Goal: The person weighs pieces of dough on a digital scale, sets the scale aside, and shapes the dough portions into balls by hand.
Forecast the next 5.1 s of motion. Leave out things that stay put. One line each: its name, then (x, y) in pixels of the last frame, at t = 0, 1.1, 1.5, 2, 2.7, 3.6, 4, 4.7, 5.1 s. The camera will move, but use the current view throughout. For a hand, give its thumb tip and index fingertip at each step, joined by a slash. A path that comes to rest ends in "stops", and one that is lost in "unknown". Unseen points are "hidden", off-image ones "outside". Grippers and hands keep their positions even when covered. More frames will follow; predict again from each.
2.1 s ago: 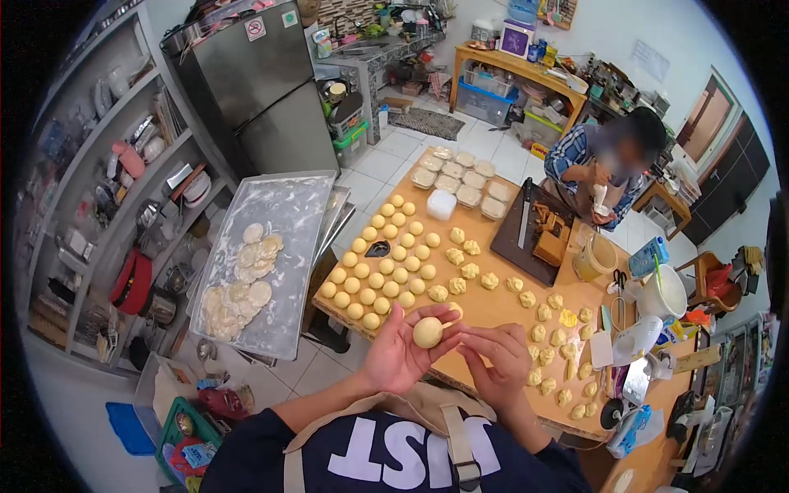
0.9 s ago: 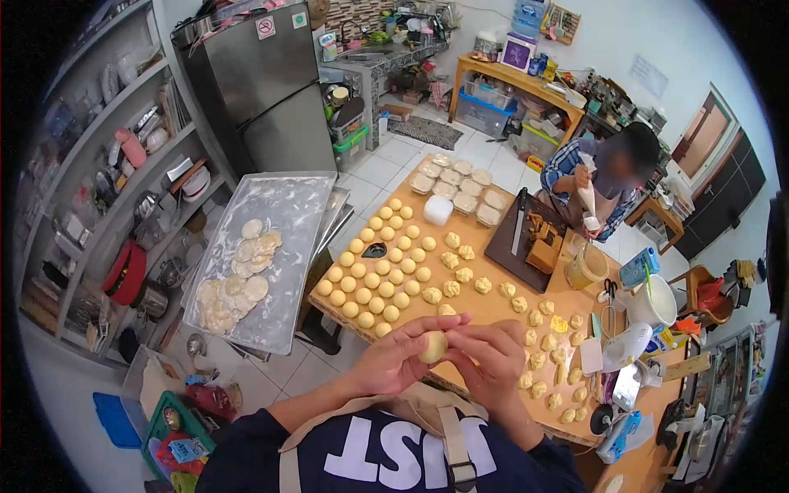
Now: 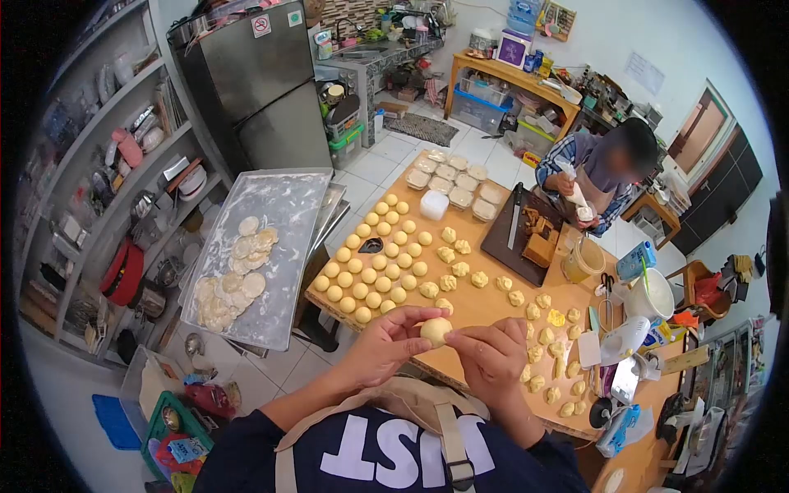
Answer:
smooth yellow dough ball: (435, 332) (398, 325) (418, 279) (430, 255) hidden (430, 256) stops
yellow dough portion: (445, 254) (445, 254) (445, 254) (445, 254) (464, 219) (469, 305) (505, 326) hidden hidden
left hand: (429, 343)/(438, 313) (398, 333)/(406, 311) (419, 287)/(424, 266) (434, 262)/(437, 244) (458, 222)/(457, 214) (471, 313)/(474, 295) (503, 329)/(510, 310) (498, 351)/(502, 325) (495, 353)/(497, 323)
right hand: (457, 345)/(452, 335) (498, 339)/(499, 332) (497, 346)/(498, 343) (509, 349)/(510, 347) (514, 328)/(516, 322) (478, 315)/(479, 295) (514, 325)/(507, 312) (556, 334)/(562, 327) (550, 327)/(557, 316)

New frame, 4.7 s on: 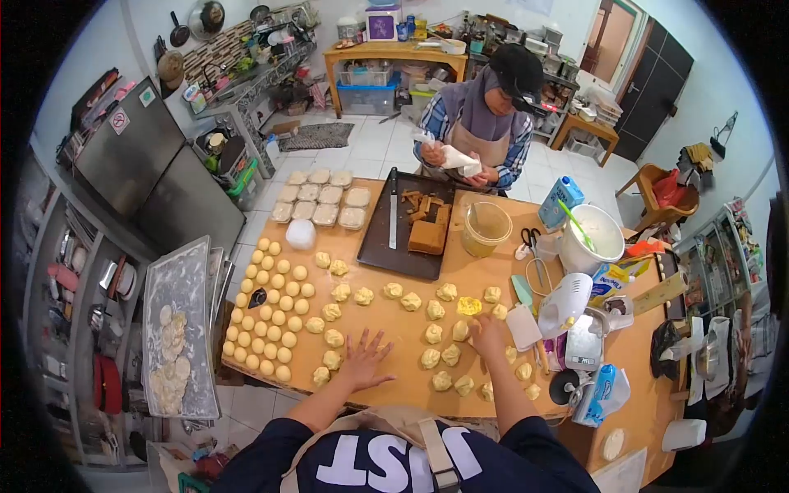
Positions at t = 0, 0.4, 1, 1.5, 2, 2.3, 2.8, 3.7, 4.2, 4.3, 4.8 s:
yellow dough portion: hidden hidden hidden (375, 358) (375, 358) (375, 358) (373, 355) (345, 342) (271, 372) (252, 385) (221, 412)
left hand: (394, 371)/(392, 342) (392, 374)/(386, 341) (397, 355)/(381, 323) (393, 363)/(405, 330) (353, 325)/(377, 313) (322, 341)/(322, 337) (334, 359)/(337, 355) (333, 328)/(351, 317) (274, 353)/(311, 333) (263, 355)/(308, 343) (235, 356)/(291, 361)
right hand: (468, 328)/(475, 316) (458, 322)/(467, 305) (458, 313)/(461, 300) (393, 333)/(396, 299) (360, 392)/(358, 338) (407, 337)/(410, 332) (380, 349)/(378, 342) (356, 368)/(352, 335) (302, 374)/(299, 346) (293, 381)/(292, 355) (255, 402)/(258, 384)

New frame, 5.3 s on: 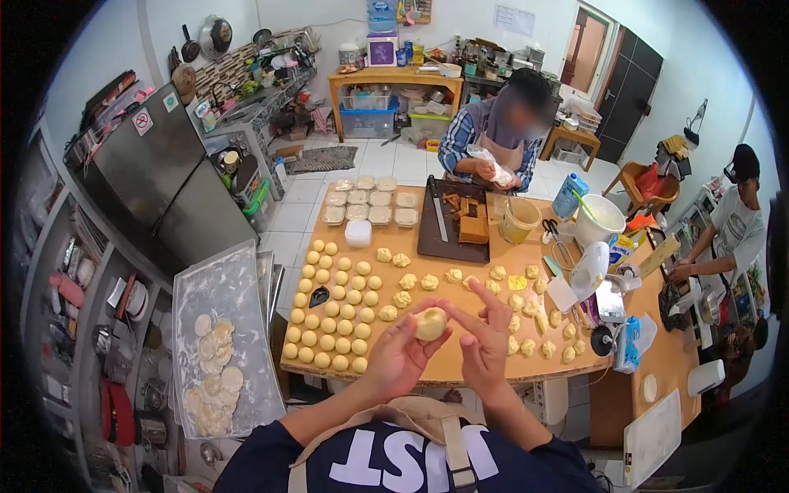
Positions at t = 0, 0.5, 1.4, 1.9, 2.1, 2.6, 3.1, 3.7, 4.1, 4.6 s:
yellow dough portion: (430, 324) (435, 334) (434, 348) (446, 353) (445, 346) (442, 350) (435, 368) (450, 354) (455, 350) (458, 329)
left hand: (410, 315)/(435, 300) (414, 310)/(450, 295) (426, 329)/(455, 311) (406, 316)/(437, 313) (423, 325)/(454, 322) (428, 332)/(458, 317) (422, 334)/(448, 309) (423, 315)/(464, 313) (333, 323)/(352, 314) (334, 344)/(339, 329)
right hand: (442, 332)/(449, 309) (452, 338)/(457, 312) (440, 337)/(441, 316) (443, 336)/(454, 330) (449, 337)/(457, 325) (467, 347)/(463, 325) (443, 353)/(445, 337) (443, 360)/(433, 351) (456, 350)/(458, 338) (451, 333)/(454, 328)

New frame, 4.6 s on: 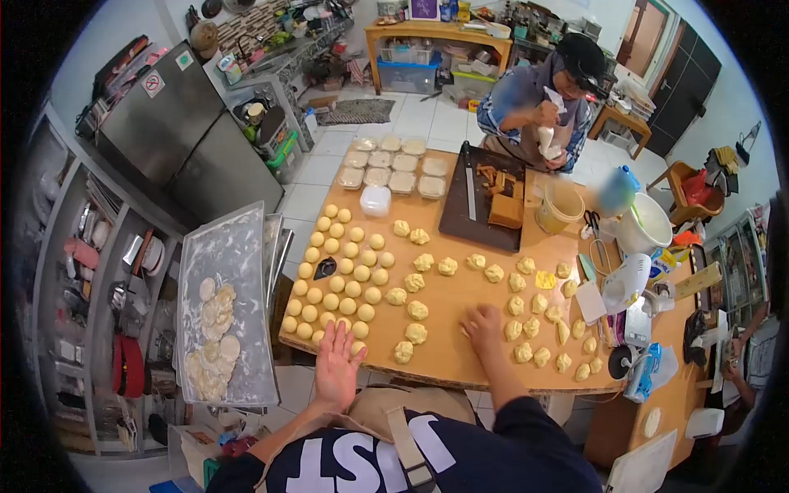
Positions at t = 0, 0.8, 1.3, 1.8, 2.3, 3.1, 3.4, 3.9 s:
yellow dough portion: (469, 328) hidden hidden hidden hidden (468, 346) stops
left hand: (319, 342)/(332, 320) (330, 324)/(344, 311) (334, 327)/(349, 315) (329, 331)/(344, 319) (333, 335)/(347, 320) (345, 343)/(359, 323) stops
right hand: (461, 331)/(466, 325) (464, 324)/(468, 319) (450, 328)/(454, 325) (452, 344)/(452, 341) (467, 340)/(469, 335) (478, 300)/(484, 287) (458, 362)/(456, 352) (464, 348)/(468, 341)

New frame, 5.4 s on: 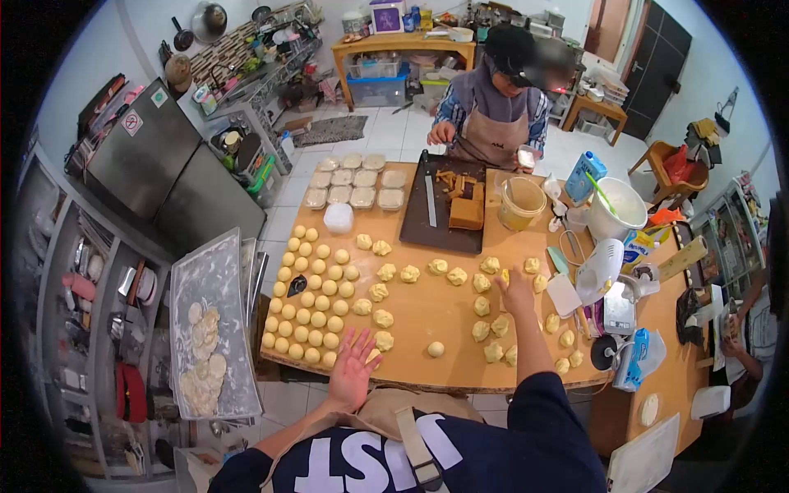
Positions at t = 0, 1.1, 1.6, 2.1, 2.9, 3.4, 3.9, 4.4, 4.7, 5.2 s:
left hand: (344, 346)/(352, 328) (314, 362)/(322, 342) (312, 353)/(322, 334) (310, 354)/(318, 337) (314, 355)/(323, 338) (314, 356)/(326, 340) (322, 357)/(334, 340) (324, 358)/(335, 340) (320, 359)/(330, 340) (319, 355)/(329, 338)
right hand: (498, 286)/(508, 278) (417, 338)/(419, 339) (420, 348)/(420, 344) (431, 352)/(433, 347) (432, 351)/(437, 346) (432, 348)/(442, 340) (426, 362)/(435, 348) (445, 341)/(453, 330) (435, 355)/(438, 350) (437, 347)/(443, 342)

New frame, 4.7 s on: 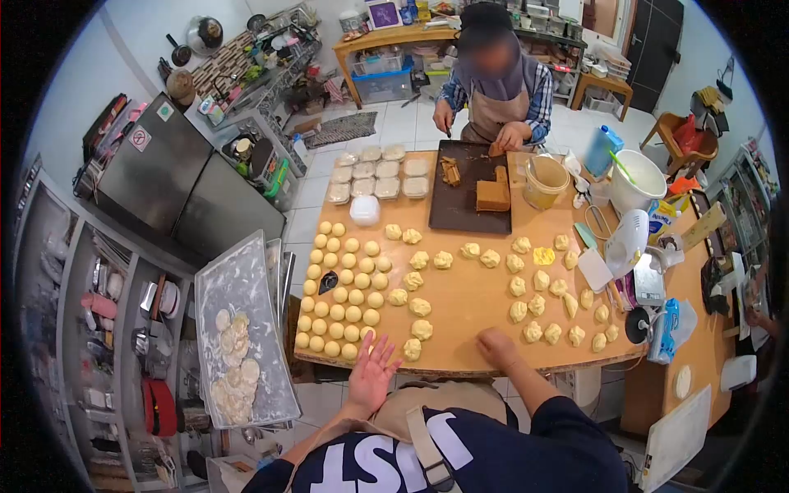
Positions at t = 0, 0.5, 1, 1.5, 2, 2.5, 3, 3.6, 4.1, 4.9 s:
yellow dough portion: hidden hidden hidden hidden (491, 340) (479, 338) (496, 325) (543, 332) (541, 329) (541, 309)
left hand: (362, 352)/(370, 332) (360, 349)/(368, 330) (362, 351)/(369, 332) (364, 357)/(370, 336) (372, 361)/(377, 342) (403, 354)/(408, 337) (454, 317)/(477, 310) (494, 319)/(547, 296) (489, 305)/(533, 284) (526, 311)/(533, 290)
right hand: (475, 340)/(478, 334) (476, 332)/(482, 326) (466, 332)/(474, 325) (473, 350)/(481, 335) (481, 350)/(488, 334) (472, 348)/(478, 327) (496, 345)/(501, 316) (561, 337)/(561, 328) (562, 330)/(555, 325) (561, 316)/(552, 308)

